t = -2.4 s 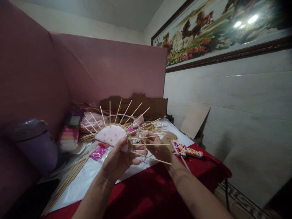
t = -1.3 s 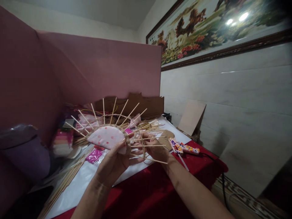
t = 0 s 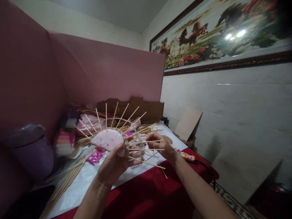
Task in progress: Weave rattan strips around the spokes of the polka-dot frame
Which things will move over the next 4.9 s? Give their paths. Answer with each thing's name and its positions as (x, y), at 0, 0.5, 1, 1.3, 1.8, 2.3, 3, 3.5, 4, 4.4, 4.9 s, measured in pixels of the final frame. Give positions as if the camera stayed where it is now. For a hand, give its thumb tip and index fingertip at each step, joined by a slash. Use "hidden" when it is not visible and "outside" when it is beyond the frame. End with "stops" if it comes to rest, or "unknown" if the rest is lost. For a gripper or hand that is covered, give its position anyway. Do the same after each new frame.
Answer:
polka-dot frame with spokes: (109, 139) (108, 139) (113, 139) (115, 140) (116, 140) (115, 140) (113, 140) (114, 140) (112, 140) stops
thin rattan strip: (142, 146) (147, 136) (145, 138) (146, 137) (143, 137) (143, 136) (146, 136) (143, 140) (142, 142) (144, 147) (142, 146)
left hand: (126, 144)/(132, 140) (127, 144)/(134, 141) (131, 147)/(138, 147) (131, 148)/(139, 150) (133, 148)/(140, 146) (132, 147)/(139, 143) (128, 147)/(136, 144) (128, 147)/(136, 143) (129, 147)/(136, 144) (129, 147)/(135, 145) (130, 147)/(136, 142)
right hand: (148, 143)/(148, 140) (160, 132)/(162, 131) (155, 131)/(154, 130) (151, 129)/(151, 129) (145, 130)/(143, 130) (148, 129)/(146, 131) (154, 129)/(152, 127) (143, 133)/(144, 132) (143, 136)/(141, 138) (173, 133)/(173, 138) (182, 158)/(174, 150)

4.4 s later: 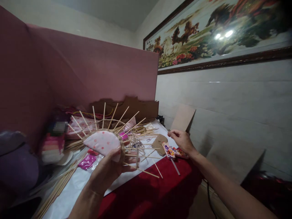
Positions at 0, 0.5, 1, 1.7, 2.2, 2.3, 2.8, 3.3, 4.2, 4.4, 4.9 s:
polka-dot frame with spokes: (105, 142) (105, 141) (105, 142) (107, 141) (110, 143) stops
floral hot glue gun: (172, 151) (175, 150) (175, 148) (175, 144) (179, 142) (181, 140) (169, 140) (154, 140) (154, 141) (155, 140) (158, 139)
left hand: (123, 149)/(130, 148) (124, 150)/(131, 144) (125, 149)/(128, 140) (124, 149)/(131, 150) (128, 150)/(131, 151) (128, 151)/(133, 151) (130, 152)/(138, 151) (131, 152)/(139, 153) (131, 151)/(139, 153) (131, 151)/(138, 151) (131, 151)/(139, 154)
right hand: (168, 133)/(168, 137) (178, 157)/(170, 150) (178, 155)/(173, 149) (171, 151)/(173, 145) (172, 147)/(175, 143) (174, 144)/(176, 142) (165, 149)/(166, 156) (156, 151)/(155, 151) (156, 151)/(158, 155) (156, 151)/(156, 153) (156, 151)/(162, 158)

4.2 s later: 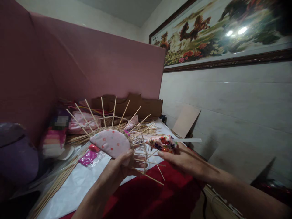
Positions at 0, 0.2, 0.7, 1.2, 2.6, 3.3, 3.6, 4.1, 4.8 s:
polka-dot frame with spokes: (112, 142) (112, 142) (112, 142) (112, 142) (112, 141) (112, 142) (112, 142) (112, 141) (106, 140)
floral hot glue gun: (164, 144) (165, 144) (165, 143) (165, 144) (166, 142) (165, 143) (164, 143) (168, 140) (171, 146)
left hand: (133, 150)/(141, 152) (133, 151)/(141, 151) (133, 151)/(141, 154) (132, 151)/(141, 152) (132, 150)/(139, 148) (132, 151)/(141, 155) (132, 151)/(141, 154) (132, 151)/(139, 150) (126, 148)/(133, 142)
right hand: (160, 152)/(161, 157) (160, 152)/(159, 154) (160, 152)/(166, 160) (160, 150)/(162, 157) (161, 150)/(173, 156) (160, 151)/(173, 157) (159, 151)/(172, 156) (161, 148)/(172, 155) (175, 150)/(171, 145)

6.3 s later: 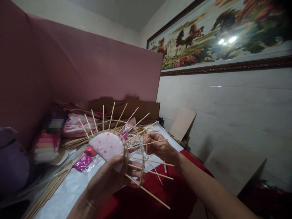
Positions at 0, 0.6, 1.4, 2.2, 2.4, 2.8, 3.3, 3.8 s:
left hand: (126, 157)/(135, 154) (127, 157)/(137, 160) (127, 157)/(137, 157) (126, 153)/(136, 155) (128, 154)/(138, 158) (129, 155)/(138, 158) (125, 156)/(135, 153) (125, 157)/(135, 154)
right hand: (147, 139)/(148, 142) (143, 138)/(145, 142) (142, 142)/(143, 146) (154, 149)/(150, 152) (147, 154)/(143, 155) (147, 155)/(142, 154) (151, 143)/(145, 136) (140, 147)/(142, 145)

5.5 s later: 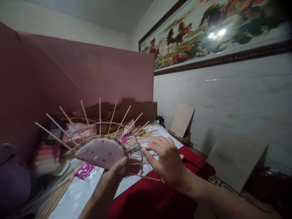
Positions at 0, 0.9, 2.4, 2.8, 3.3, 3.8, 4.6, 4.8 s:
polka-dot frame with spokes: (102, 152) (102, 152) (109, 150) (109, 151) (109, 150) stops
thin rattan strip: (141, 150) (142, 149) (140, 152) (138, 155) (137, 154) (133, 156) (138, 149) (140, 148)
left hand: (128, 157)/(134, 151) (127, 156)/(133, 150) (119, 158)/(122, 149) (118, 160)/(119, 152) (115, 160)/(119, 150) (113, 158)/(119, 146) (113, 158)/(118, 147) (114, 159)/(117, 148)
right hand: (144, 151)/(147, 153) (150, 143)/(151, 146) (162, 142)/(156, 142) (147, 159)/(141, 149) (147, 155)/(143, 150) (144, 173)/(135, 156) (153, 143)/(155, 140) (155, 142)/(158, 139)

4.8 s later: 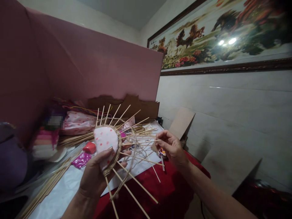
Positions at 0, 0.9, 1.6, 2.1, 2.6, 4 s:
polka-dot frame with spokes: (108, 142) (111, 142) (119, 145) stops
thin rattan strip: (141, 145) (140, 148) (145, 153) (143, 153) (144, 153) (144, 149)
left hand: (114, 152)/(118, 142) (119, 153)/(125, 149) (124, 157)/(133, 157) (124, 157)/(132, 156) (123, 156)/(131, 155) (123, 158)/(133, 159)
right hand: (157, 140)/(160, 138) (158, 150)/(154, 148) (152, 145)/(146, 146) (147, 149)/(148, 151) (148, 151)/(149, 151) (147, 145)/(147, 146)

